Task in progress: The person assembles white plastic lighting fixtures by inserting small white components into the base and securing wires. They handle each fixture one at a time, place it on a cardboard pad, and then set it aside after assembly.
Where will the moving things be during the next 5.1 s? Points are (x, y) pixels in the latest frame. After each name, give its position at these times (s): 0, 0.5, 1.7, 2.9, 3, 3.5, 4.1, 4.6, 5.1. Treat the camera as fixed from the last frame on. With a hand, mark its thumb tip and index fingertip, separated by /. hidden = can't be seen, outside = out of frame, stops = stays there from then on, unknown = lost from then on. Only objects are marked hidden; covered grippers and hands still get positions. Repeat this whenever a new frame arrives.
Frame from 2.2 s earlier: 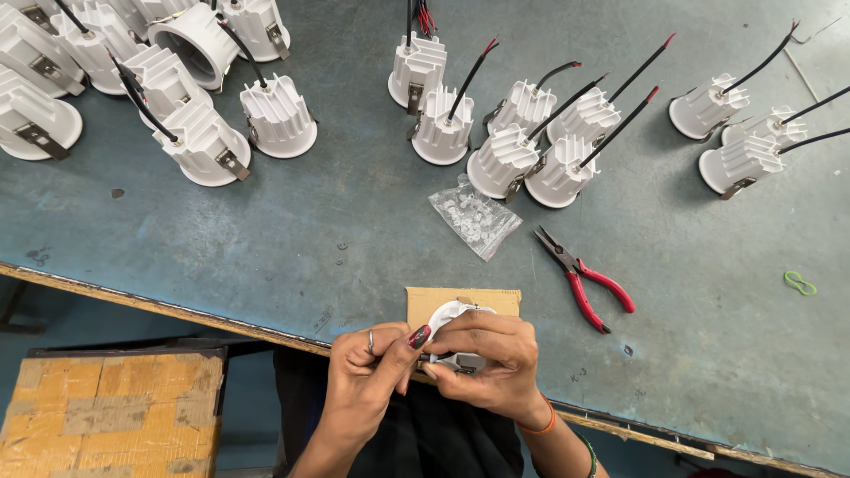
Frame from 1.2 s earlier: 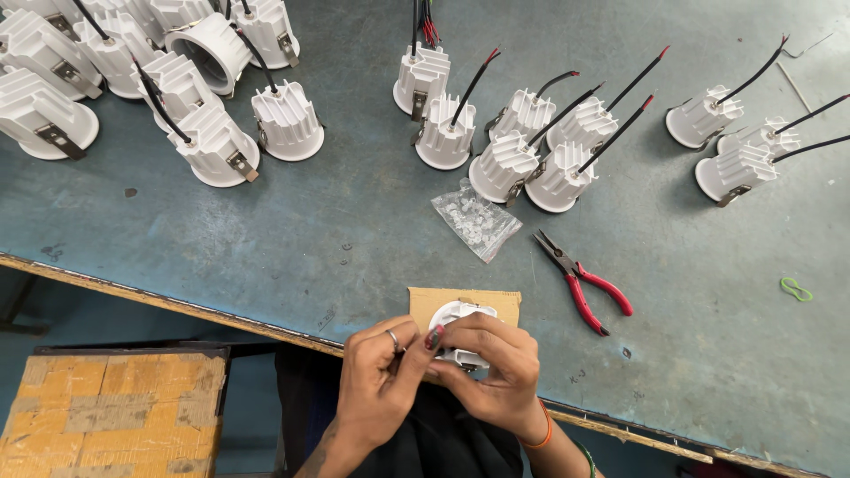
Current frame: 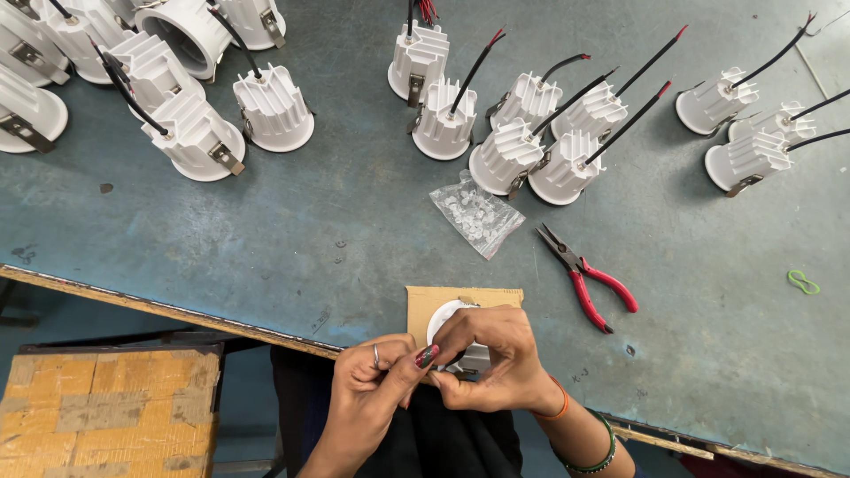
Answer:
white light fixture with black cable: (460, 337) (463, 339) (474, 351) (477, 361) (477, 356) (482, 332) (471, 300) (452, 299) (457, 304)
left hand: (422, 356)/(421, 390) (411, 356)/(410, 391) (396, 375)/(376, 415) (391, 385)/(372, 411) (406, 384)/(385, 404) (482, 358)/(468, 286) (464, 328)/(497, 313) (462, 410)/(443, 420) (463, 417)/(445, 429)
right hand: (435, 377)/(446, 358) (442, 371)/(456, 357) (461, 377)/(469, 363) (470, 392)/(475, 365) (468, 389)/(473, 356) (453, 385)/(454, 376) (482, 346)/(477, 343) (464, 354)/(449, 358) (474, 348)/(453, 348)

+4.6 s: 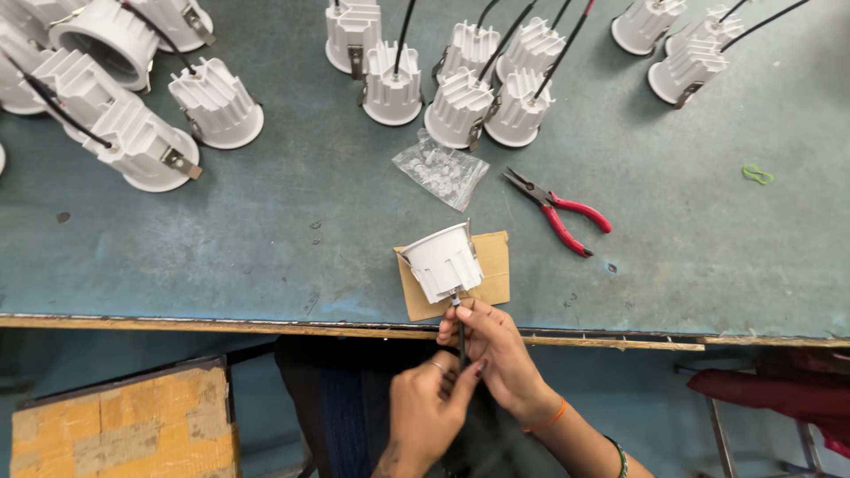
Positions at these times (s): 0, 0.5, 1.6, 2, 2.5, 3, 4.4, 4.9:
white light fixture with black cable: (442, 262) (447, 265) (450, 277) (453, 280) (449, 274) (448, 273) (306, 73) (310, 72)
left hand: (473, 362)/(458, 376) (476, 369)/(461, 384) (473, 392)/(463, 397) (477, 397)/(466, 406) (466, 385)/(456, 394) (463, 386)/(451, 396) (334, 93)/(276, 46) (313, 100)/(238, 31)
right hand: (465, 310)/(451, 318) (473, 302)/(453, 308) (462, 314)/(459, 332) (464, 316)/(456, 330) (470, 313)/(451, 322) (459, 310)/(444, 315) (444, 277)/(443, 283) unknown

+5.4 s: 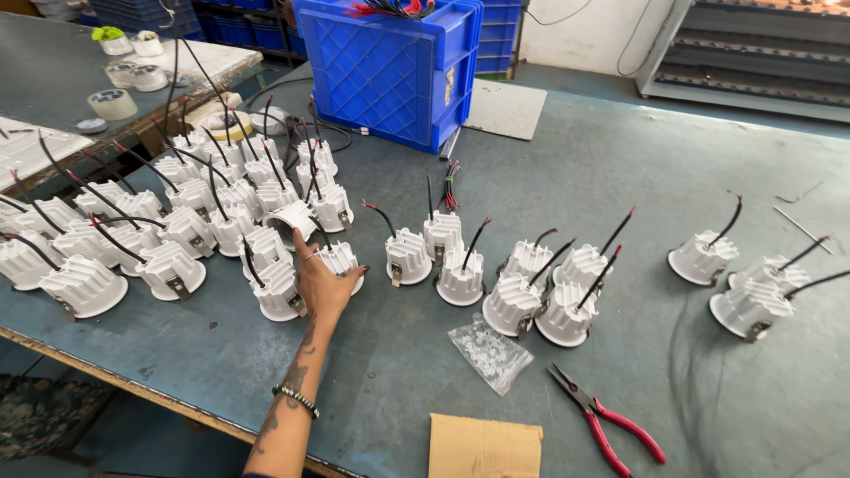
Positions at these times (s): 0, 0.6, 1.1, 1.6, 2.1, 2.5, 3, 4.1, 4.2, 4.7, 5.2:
white light fixture with black cable: (339, 267) (440, 416) (455, 465) (452, 477) outside outside outside outside outside outside (466, 474)
small translucent white cable grommet: hidden hidden hidden hidden hidden hidden hidden (531, 386) (531, 383) (520, 381) (524, 420)
brown cardboard pad: (485, 453) (486, 461) (473, 466) stops
left hand: (360, 267)/(294, 231) (461, 440)/(401, 339) outside/(436, 410) outside/(428, 416) outside/(441, 445) (444, 399)/(453, 370) (472, 391)/(494, 373) (472, 397)/(491, 377) (471, 395)/(489, 376) (423, 424)/(430, 402) outside

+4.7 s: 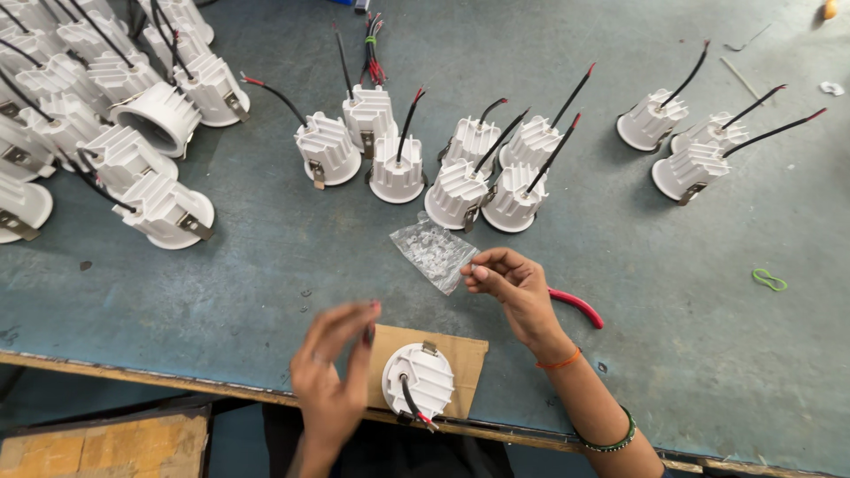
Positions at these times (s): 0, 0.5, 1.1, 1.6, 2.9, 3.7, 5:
small translucent white cable grommet: (467, 270) (473, 308) (482, 371) (489, 377) (484, 368) (485, 369) (497, 362)
left hand: (369, 331)/(374, 310) (434, 405)/(424, 393) (455, 397)/(456, 384) (467, 396)/(462, 387) (445, 382)/(463, 355) (450, 379)/(466, 354) (468, 374)/(468, 358)
right hand: (479, 270)/(472, 261) (482, 327)/(475, 313) (484, 381)/(486, 366) (493, 381)/(493, 367) (483, 371)/(493, 354) (493, 366)/(497, 357) (503, 360)/(508, 351)

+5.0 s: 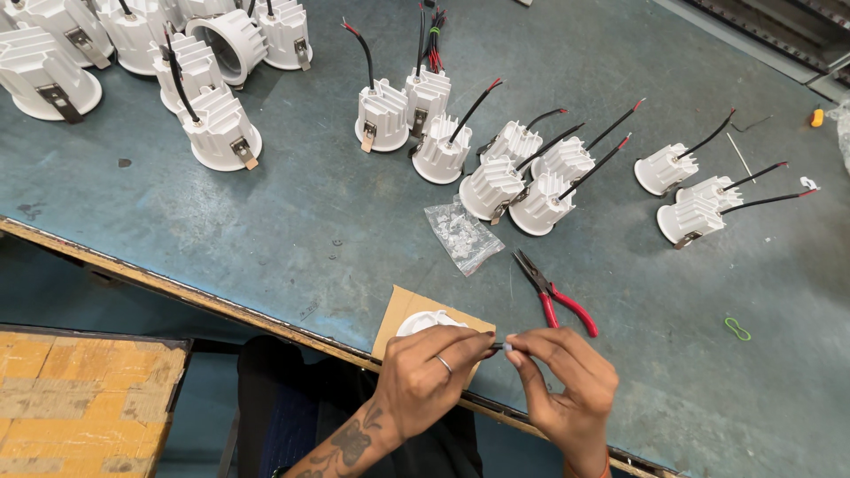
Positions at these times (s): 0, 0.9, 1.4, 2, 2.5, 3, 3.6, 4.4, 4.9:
left hand: (481, 351)/(486, 335) (478, 347)/(491, 328) (478, 349)/(492, 331) (491, 341)/(489, 326) (477, 339)/(486, 325) (483, 339)/(488, 326) (488, 340)/(490, 326) (480, 340)/(487, 330) (484, 333)/(481, 335)
right hand: (513, 346)/(520, 338) (514, 341)/(521, 329) (502, 336)/(510, 343) (512, 336)/(516, 322) (504, 333)/(509, 326) (491, 341)/(510, 332) (509, 331)/(513, 324) (509, 340)/(513, 320) (503, 335)/(505, 329)

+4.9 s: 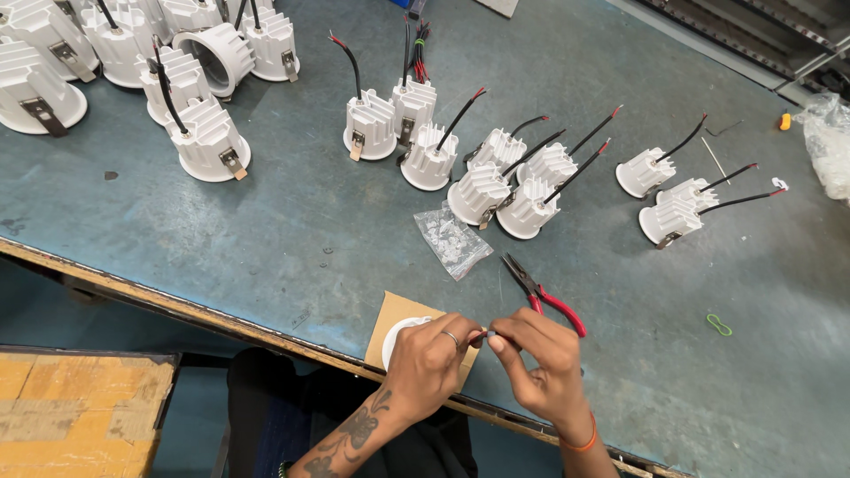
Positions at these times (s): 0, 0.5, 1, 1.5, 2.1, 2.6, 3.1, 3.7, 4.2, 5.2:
small translucent white cable grommet: (491, 333) (488, 334) (469, 340) hidden hidden hidden (386, 362) (390, 361) (393, 359) (405, 361)
left hand: (475, 336)/(471, 338) (465, 334)/(469, 333) (452, 322)/(459, 300) (433, 340)/(407, 343) (382, 335)/(381, 358) (372, 349)/(377, 389) (371, 349)/(379, 387) (370, 348)/(365, 397) (370, 346)/(363, 395) (379, 352)/(372, 393)
right hand: (493, 336)/(494, 331) (497, 330)/(497, 335) (477, 337)/(474, 320) (420, 345)/(410, 327) (382, 363)/(382, 342) (384, 372)/(380, 352) (384, 373)/(382, 352) (392, 373)/(386, 349) (393, 373)/(389, 347) (405, 379)/(403, 345)

